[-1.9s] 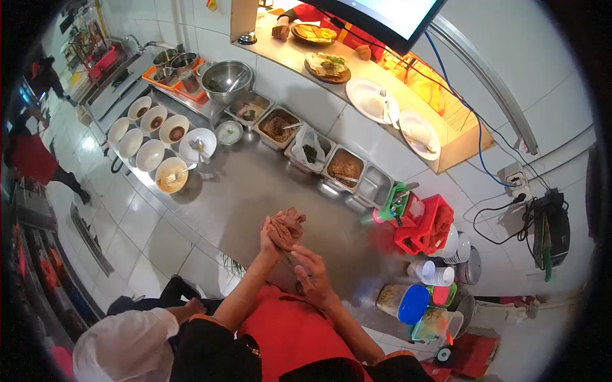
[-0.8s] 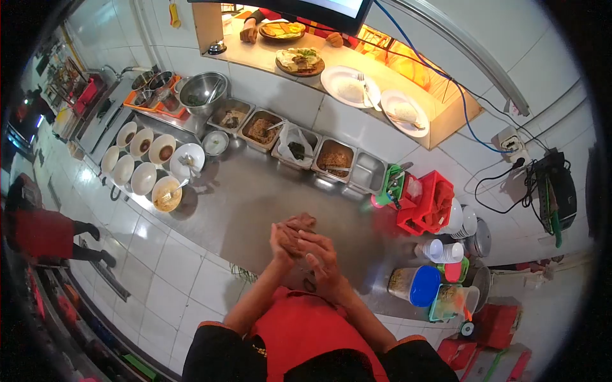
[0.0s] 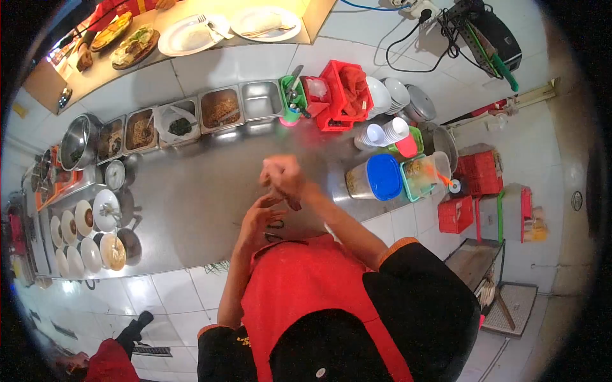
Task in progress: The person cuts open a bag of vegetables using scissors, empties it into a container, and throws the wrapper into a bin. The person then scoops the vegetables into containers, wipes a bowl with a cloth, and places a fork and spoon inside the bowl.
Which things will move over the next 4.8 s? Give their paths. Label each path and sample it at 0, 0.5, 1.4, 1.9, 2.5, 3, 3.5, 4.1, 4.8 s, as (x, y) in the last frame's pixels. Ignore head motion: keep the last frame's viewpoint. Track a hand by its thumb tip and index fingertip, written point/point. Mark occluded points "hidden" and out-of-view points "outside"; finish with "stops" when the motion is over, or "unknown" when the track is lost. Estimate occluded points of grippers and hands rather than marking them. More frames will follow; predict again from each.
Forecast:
brown cloth: (285, 189) (301, 157) stops
white bowl: hidden hidden (387, 95) (382, 95) (395, 97) (348, 120) (239, 203) (209, 191) (207, 194)
left hand: (260, 205)/(272, 195) (262, 230)/(263, 219) (249, 208)/(242, 197) (248, 211)/(244, 197) (247, 211)/(242, 197) (248, 189)/(245, 184) (235, 218)/(237, 215) (212, 216)/(217, 218) (208, 221)/(215, 226)
right hand: (266, 166)/(267, 175) (277, 202)/(274, 190) (381, 103)/(383, 88) (367, 103)/(372, 102) (399, 98)/(396, 89) (375, 131)/(372, 121) (267, 216)/(258, 212) (172, 165)/(167, 124) (266, 233)/(263, 229)

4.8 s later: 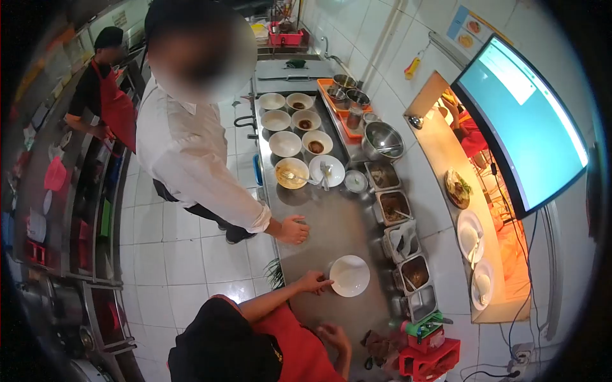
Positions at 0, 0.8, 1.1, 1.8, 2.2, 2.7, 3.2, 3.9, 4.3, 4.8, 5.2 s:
metal fork: hidden hidden hidden hidden hidden (385, 357) (350, 306) (335, 304) (333, 304) (331, 299) (339, 294)
left hand: (333, 281)/(325, 284) (389, 271)/(397, 247) (390, 292)/(395, 282) (329, 326)/(326, 315) (331, 325)/(330, 315) (398, 293)/(405, 279) (362, 303)/(362, 309) (351, 292)/(352, 305) (350, 293)/(350, 305) (348, 285)/(348, 300) (347, 290)/(333, 305)
right hand: (321, 329)/(321, 325) (331, 339)/(334, 336) (367, 348)/(369, 346) (408, 357)/(410, 360) (413, 357)/(413, 356) (390, 355)/(388, 355) (368, 338)/(374, 335) (425, 363)/(428, 361) (435, 358)/(437, 359) (435, 362)/(432, 362) (386, 360)/(384, 356)

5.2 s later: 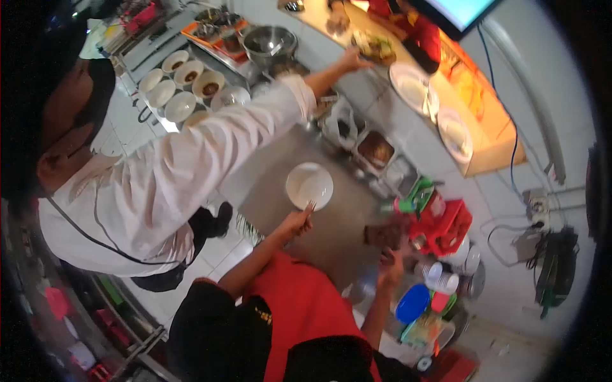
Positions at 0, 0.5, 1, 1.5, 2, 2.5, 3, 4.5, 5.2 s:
white bowl: (310, 186) (310, 186) (310, 186) (310, 186) (310, 186) (320, 193) (331, 201) (341, 206) (315, 200)
metal fork: (307, 213) (292, 204) (289, 207) (275, 210) (285, 194) (294, 185) (313, 183) (325, 184) (295, 181)
metal spoon: hidden (308, 209) (296, 202) (276, 204) (286, 191) (295, 181) (313, 180) (325, 181) (297, 178)
red-orange cloth: (455, 229) (455, 229) (455, 229) (455, 229) (460, 222) (375, 196) (331, 192) (340, 195) (425, 266)
left hand: (312, 204)/(309, 226) (298, 199)/(300, 204) (295, 195)/(295, 203) (284, 202)/(285, 209) (297, 194)/(288, 197) (302, 191)/(300, 192) (317, 188)/(317, 185) (328, 188)/(320, 191) (301, 185)/(293, 189)
right hand: (394, 255)/(390, 251) (309, 212)/(301, 218) (290, 222)/(285, 226) (340, 230)/(337, 230) (449, 230)/(455, 230) (389, 210)/(387, 204) (330, 218)/(338, 196) (332, 217)/(339, 205) (448, 247)/(444, 246)

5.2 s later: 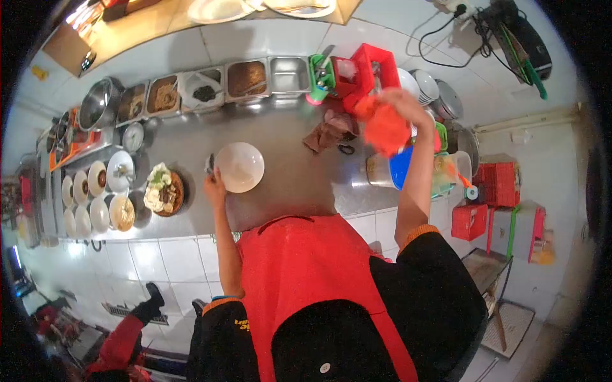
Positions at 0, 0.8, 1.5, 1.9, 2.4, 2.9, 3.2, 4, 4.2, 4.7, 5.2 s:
white bowl: (238, 167) (235, 167) (235, 167) (235, 167) (235, 167) (235, 167) (235, 167) (228, 178) (225, 181) (224, 182) (223, 191)
metal fork: (210, 170) (239, 183) (230, 174) (236, 167) (231, 182) stops
metal spoon: (210, 166) (253, 181) (231, 171) (237, 165) (234, 180) stops
red-orange cloth: (384, 127) (367, 80) stops
left hand: (216, 168)/(218, 176) (247, 185)/(255, 188) (240, 178)/(230, 178) (244, 178)/(241, 177) (244, 212)/(237, 215) (284, 238)/(264, 229) (292, 295)/(285, 297) (318, 333)/(319, 331) (303, 342)/(304, 341) (285, 344)/(286, 342) (291, 321)/(291, 320)
right hand: (382, 96)/(378, 98) (254, 176)/(251, 182) (257, 205)/(254, 200) (270, 215)/(270, 211) (291, 218)/(291, 214) (283, 242)/(255, 264) (228, 190)/(223, 184) (213, 157)/(210, 155) (212, 158)/(209, 155) (217, 157)/(214, 153) (218, 162)/(213, 159)

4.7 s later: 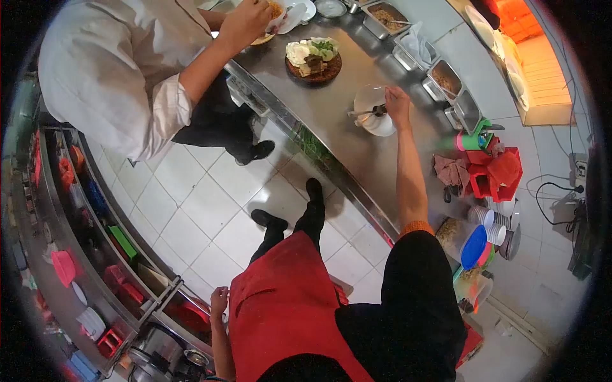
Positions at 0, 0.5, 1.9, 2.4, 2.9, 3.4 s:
white bowl: (377, 110) (383, 112) (368, 119) (298, 130) hidden hidden
left hand: (225, 288)/(226, 288) (258, 275)/(257, 275) (253, 297)/(256, 298) (167, 205)/(172, 204) (154, 237)/(157, 241) (120, 177)/(121, 179)
right hand: (386, 91)/(387, 87) (388, 94)/(386, 88) (388, 115)/(387, 108) (183, 259)/(195, 257) (104, 161)/(106, 162) (126, 120)/(135, 114)

